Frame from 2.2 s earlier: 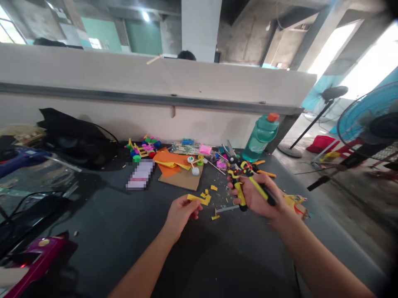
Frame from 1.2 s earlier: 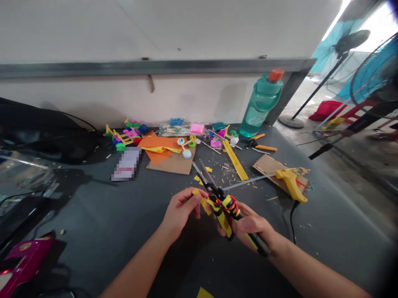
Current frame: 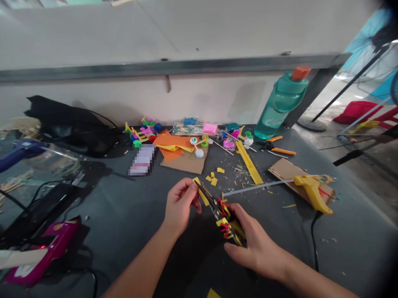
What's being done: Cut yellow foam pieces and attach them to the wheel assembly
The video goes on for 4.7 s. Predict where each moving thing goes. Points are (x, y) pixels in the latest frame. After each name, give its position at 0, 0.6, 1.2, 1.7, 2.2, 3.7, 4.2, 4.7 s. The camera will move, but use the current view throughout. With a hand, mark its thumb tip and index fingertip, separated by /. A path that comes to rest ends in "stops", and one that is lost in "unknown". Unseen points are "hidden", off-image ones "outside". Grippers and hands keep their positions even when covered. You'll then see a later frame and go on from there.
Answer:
yellow and black snips: (226, 226) (223, 224) (222, 224) (223, 223) (222, 223) (237, 217) (241, 210) (244, 200)
short yellow foam strip: (201, 191) (203, 193) (203, 194) (204, 195) (204, 196) (221, 203) (220, 201) (220, 198)
left hand: (198, 185)/(197, 193) (201, 186)/(200, 193) (201, 187)/(200, 191) (203, 188)/(201, 194) (203, 187)/(201, 193) (225, 205)/(218, 212) (222, 203)/(215, 210) (215, 197)/(211, 201)
right hand: (228, 246)/(224, 219) (227, 243)/(225, 216) (226, 241)/(226, 215) (227, 240)/(226, 214) (228, 238)/(227, 214) (244, 240)/(223, 205) (250, 233)/(228, 201) (254, 223)/(233, 202)

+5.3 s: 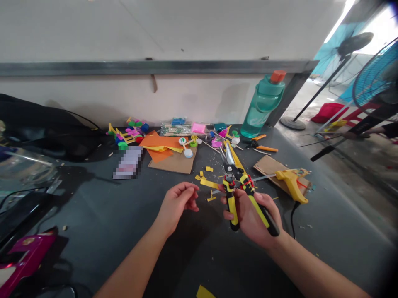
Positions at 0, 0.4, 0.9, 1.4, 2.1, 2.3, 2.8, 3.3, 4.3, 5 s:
yellow and black snips: (239, 184) (229, 194) (227, 198) (226, 199) (211, 215) (213, 215) (238, 173) (236, 166) (230, 151) (230, 151)
short yellow foam strip: (210, 184) (200, 192) (199, 192) (193, 188) (180, 184) (183, 184) (191, 188) (190, 189) (208, 194) (206, 196)
left hand: (197, 188)/(199, 191) (204, 192)/(205, 196) (200, 190)/(198, 197) (196, 189)/(197, 196) (184, 184)/(182, 195) (186, 185)/(183, 197) (192, 188)/(191, 197) (191, 190)/(189, 199) (201, 194)/(199, 201) (203, 200)/(200, 207)
right hand: (253, 194)/(232, 195) (244, 206)/(224, 197) (243, 214)/(225, 206) (242, 217)/(218, 199) (227, 231)/(207, 217) (229, 229)/(208, 215) (233, 175)/(237, 177) unknown

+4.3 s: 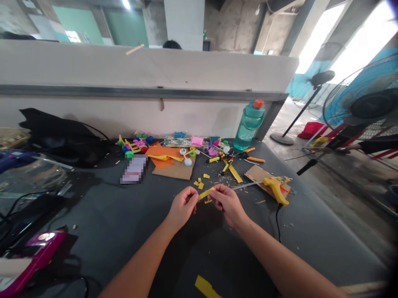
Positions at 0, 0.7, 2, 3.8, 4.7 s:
yellow and black snips: (223, 159) (223, 159) (223, 159) (213, 183) (202, 213)
short yellow foam strip: (205, 194) (204, 196) (198, 192) (209, 211) (184, 188)
left hand: (200, 194)/(198, 200) (202, 199)/(199, 205) (201, 193)/(202, 195) (212, 206)/(209, 216) (182, 185)/(183, 197)
right hand: (210, 190)/(213, 194) (209, 193)/(210, 196) (205, 194)/(206, 198) (206, 218)/(217, 177) (204, 235)/(198, 212)

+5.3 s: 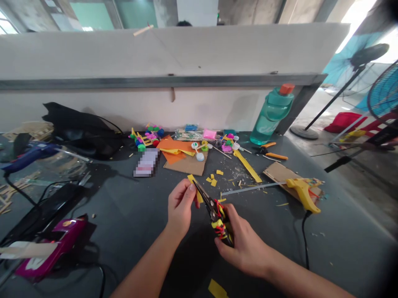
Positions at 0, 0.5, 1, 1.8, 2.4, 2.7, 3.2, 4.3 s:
yellow and black snips: (218, 223) (218, 223) (217, 223) (241, 194) (239, 195) (245, 189) (248, 184) (229, 158)
short yellow foam strip: (195, 188) (195, 189) (196, 189) (210, 192) (220, 197) (219, 189) (220, 188) (195, 173)
left hand: (194, 186)/(197, 197) (194, 185)/(198, 196) (195, 185)/(197, 198) (214, 195)/(210, 201) (221, 206)/(217, 206) (212, 193)/(208, 196) (207, 184)/(210, 191) (189, 178)/(193, 182)
right hand: (219, 240)/(216, 218) (219, 239)/(218, 219) (216, 239)/(217, 218) (243, 217)/(230, 195) (246, 219)/(228, 194) (255, 210)/(236, 189) (262, 201)/(247, 192) (222, 168)/(226, 158)

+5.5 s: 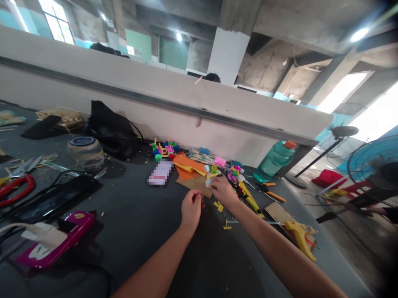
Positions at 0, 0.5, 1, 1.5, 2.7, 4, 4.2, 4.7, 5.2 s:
short yellow foam strip: (210, 187) (214, 191) (220, 196) (249, 210) (232, 216) (228, 215) stops
bottle-cap wheel assembly: (208, 175) (196, 180) (208, 189) (219, 209) (227, 219) stops
left hand: (201, 195)/(203, 194) (197, 197)/(196, 191) (202, 193)/(204, 193) (226, 209)/(228, 213) (233, 215)/(234, 220) (234, 220)/(235, 225) stops
right hand: (211, 187)/(208, 189) (197, 191)/(195, 192) (214, 195)/(213, 198) (243, 210)/(240, 211) (232, 217)/(230, 218) (229, 217)/(227, 217) stops

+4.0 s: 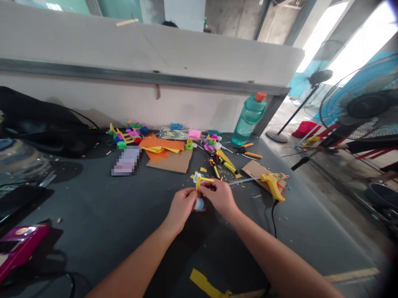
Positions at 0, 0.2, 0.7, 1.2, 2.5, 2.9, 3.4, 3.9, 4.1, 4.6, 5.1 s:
right hand: (201, 188)/(200, 188) (201, 188)/(201, 189) (202, 185)/(201, 187) (202, 185)/(202, 187) (200, 185)/(202, 187) (200, 185)/(202, 187) (201, 183)/(204, 186) (202, 183)/(206, 184) (203, 182)/(204, 179) stops

